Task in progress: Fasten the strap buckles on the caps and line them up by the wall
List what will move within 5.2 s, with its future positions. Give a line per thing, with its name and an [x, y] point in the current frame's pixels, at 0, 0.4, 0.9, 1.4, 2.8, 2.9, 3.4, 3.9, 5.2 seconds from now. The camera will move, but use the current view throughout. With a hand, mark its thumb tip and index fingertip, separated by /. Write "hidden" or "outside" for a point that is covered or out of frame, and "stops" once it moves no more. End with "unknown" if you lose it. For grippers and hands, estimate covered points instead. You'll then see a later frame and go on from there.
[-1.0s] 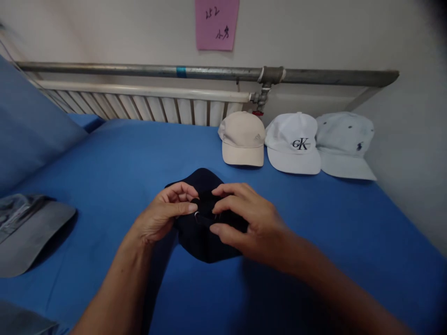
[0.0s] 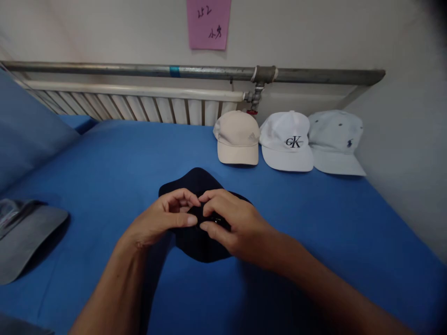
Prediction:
dark navy baseball cap: [201, 215] [205, 216] [206, 215] [205, 214] [206, 215] [207, 214] [206, 214] [207, 215] [208, 226]
left hand: [198, 220]/[197, 206] [198, 225]/[197, 207] [193, 226]/[198, 215] [196, 216]/[198, 199] [202, 217]/[196, 208] [201, 217]/[195, 207] [202, 220]/[198, 208] [203, 223]/[207, 211] [191, 225]/[196, 218]
right hand: [205, 222]/[205, 221] [227, 233]/[216, 214] [224, 209]/[225, 216] [222, 206]/[221, 206] [218, 207]/[217, 206] [227, 207]/[223, 198] [222, 225]/[212, 217] [223, 222]/[218, 221] [247, 226]/[241, 216]

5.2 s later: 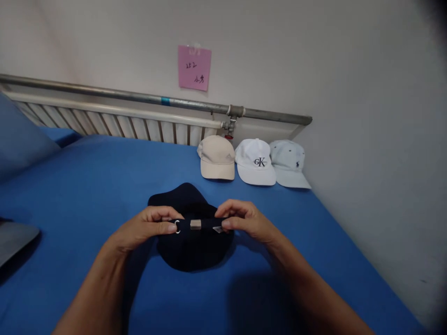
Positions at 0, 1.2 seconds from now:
dark navy baseball cap: [191, 227] [188, 291]
left hand: [177, 227]/[181, 222] [183, 319]/[188, 304]
right hand: [221, 224]/[217, 217] [228, 281]/[222, 275]

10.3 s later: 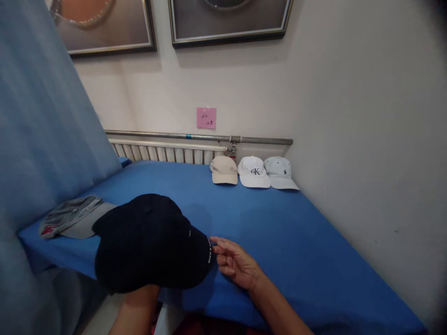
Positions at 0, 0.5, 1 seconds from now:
dark navy baseball cap: hidden [176, 235] [190, 212]
right hand: [215, 240]/[215, 240] [220, 242]/[227, 242] [218, 222]/[230, 225]

